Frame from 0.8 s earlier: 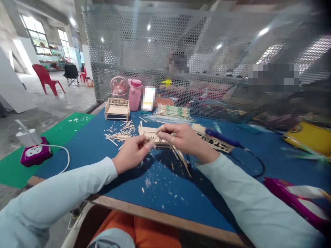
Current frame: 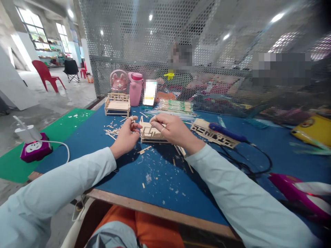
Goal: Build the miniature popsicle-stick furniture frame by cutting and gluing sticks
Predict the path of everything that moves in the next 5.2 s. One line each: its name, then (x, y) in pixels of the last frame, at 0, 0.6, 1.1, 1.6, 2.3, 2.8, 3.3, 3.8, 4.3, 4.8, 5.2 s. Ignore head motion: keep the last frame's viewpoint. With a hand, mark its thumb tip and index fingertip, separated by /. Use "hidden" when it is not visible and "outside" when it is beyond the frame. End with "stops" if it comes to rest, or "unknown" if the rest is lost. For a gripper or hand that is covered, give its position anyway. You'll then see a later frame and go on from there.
short wooden stick: (147, 125) (146, 125) (148, 124) (150, 121) (149, 121) (149, 120) (148, 123) (155, 132) (138, 116) (144, 127) (150, 131)
unfinished miniature stick furniture frame: (155, 133) (155, 133) (156, 132) (156, 130) (156, 130) (156, 129) (162, 130) stops
left hand: (138, 134)/(139, 119) (138, 136)/(141, 121) (142, 138)/(141, 137) (142, 133)/(144, 132) (142, 134)/(143, 132) (141, 134)/(144, 133) (148, 129)/(150, 128) (154, 136)/(148, 146) (140, 121)/(141, 124) (147, 131)/(147, 136) (150, 134)/(148, 143)
right hand: (151, 123)/(152, 128) (150, 124)/(150, 128) (153, 122)/(153, 127) (153, 119)/(154, 125) (152, 119)/(152, 124) (151, 120)/(151, 124) (152, 122)/(150, 125) (196, 148)/(202, 153) (202, 149)/(205, 152) (200, 151)/(205, 152) (209, 149)/(213, 151)

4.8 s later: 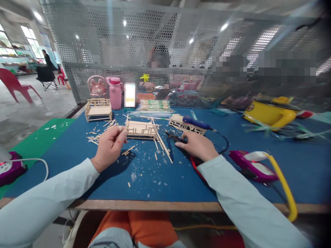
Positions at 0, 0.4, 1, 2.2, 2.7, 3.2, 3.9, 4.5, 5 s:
short wooden stick: (123, 128) (128, 131) (134, 136) (153, 147) (162, 166) (159, 165) (144, 139) hidden hidden
blue-handled cutting pliers: (177, 138) (177, 138) (177, 138) (182, 119) (165, 131) (171, 136) (156, 149) (152, 127) (140, 126)
scissors with red and yellow handles: (197, 162) (197, 162) (202, 155) stops
left hand: (125, 132)/(127, 136) (129, 135)/(128, 143) (132, 138)/(133, 145) (152, 148)/(150, 156) (161, 164)/(152, 174) (158, 162)/(152, 173) (148, 141)/(142, 147) (122, 128)/(124, 134) (127, 130)/(129, 130)
right hand: (177, 142)/(181, 142) (183, 139)/(186, 140) (206, 160)/(204, 153) (198, 120)/(192, 129) (174, 137)/(152, 134) (170, 162)/(153, 135) (167, 160)/(153, 143) (164, 136)/(153, 128) (154, 133)/(147, 127)

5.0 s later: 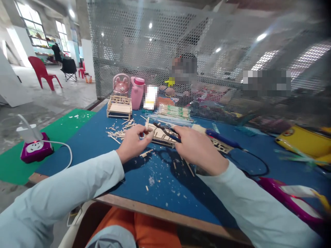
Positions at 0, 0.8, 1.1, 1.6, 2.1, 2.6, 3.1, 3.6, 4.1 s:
short wooden stick: hidden (161, 146) (160, 139) (153, 124) (151, 126) stops
blue-handled cutting pliers: (170, 132) (183, 168) stops
left hand: (151, 134)/(152, 134) (159, 150)/(158, 153) (159, 144)/(156, 148) (145, 133)/(144, 114) (150, 133)/(148, 114) (145, 132)/(147, 114) (150, 134)/(150, 116) (150, 133)/(150, 116) (151, 131)/(150, 116)
right hand: (179, 142)/(170, 134) (176, 156)/(173, 148) (160, 135)/(161, 138) (155, 122)/(156, 126) (154, 123)/(154, 128) stops

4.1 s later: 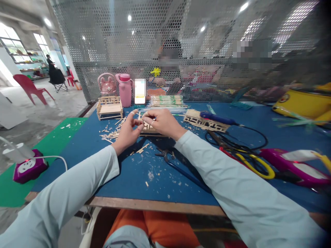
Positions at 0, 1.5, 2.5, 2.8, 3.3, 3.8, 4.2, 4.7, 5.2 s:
short wooden stick: (141, 121) (149, 133) (180, 165) (148, 130) (153, 135) (153, 134) (153, 136) stops
blue-handled cutting pliers: (174, 159) (174, 157) (200, 126) (179, 140) (173, 143) (174, 143) (173, 143) (173, 144) (166, 139)
left hand: (143, 125)/(139, 110) (151, 135)/(151, 144) (179, 167)/(176, 177) (153, 132)/(152, 142) (156, 136)/(151, 148) (156, 138)/(151, 149) (156, 139)/(152, 149) (156, 139)/(152, 150) (153, 136)/(151, 149)
right hand: (145, 118)/(145, 124) (181, 171)/(185, 169) (199, 169)/(175, 130) (193, 159)/(175, 134) (187, 160)/(166, 137) (190, 160)/(167, 137) (189, 159)/(167, 137) (187, 159)/(167, 138) (180, 154)/(170, 133)

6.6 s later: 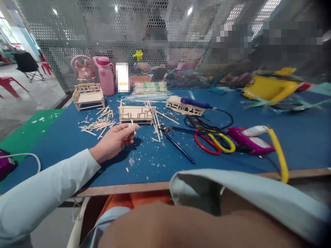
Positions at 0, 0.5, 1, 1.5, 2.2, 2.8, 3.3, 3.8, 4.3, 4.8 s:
short wooden stick: (132, 124) (134, 121) (124, 107) (121, 108) (126, 107) (133, 117) (141, 129) (150, 126) (141, 126) (139, 117)
blue-handled cutting pliers: (175, 137) hidden hidden hidden hidden hidden (173, 134) (151, 111) (160, 108) (156, 121)
left hand: (140, 126)/(138, 130) (138, 121)/(135, 128) (115, 111)/(115, 109) (128, 117)/(121, 97) (128, 112)/(121, 97) (133, 120)/(136, 125) (143, 134)/(145, 141) (155, 130)/(153, 137) (151, 130)/(149, 137) (144, 122)/(144, 125)

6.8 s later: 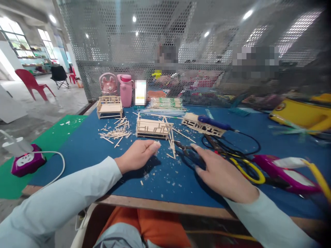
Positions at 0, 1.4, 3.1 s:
short wooden stick: (158, 143) (153, 141) (150, 136)
blue-handled cutting pliers: (189, 153) (190, 162) (190, 162)
scissors with red and yellow handles: (231, 158) (223, 156) hidden
left hand: (159, 143)/(151, 155) (163, 141)/(159, 151) (158, 135)/(155, 142)
right hand: (193, 160)/(188, 143) (214, 157)/(210, 151) unknown

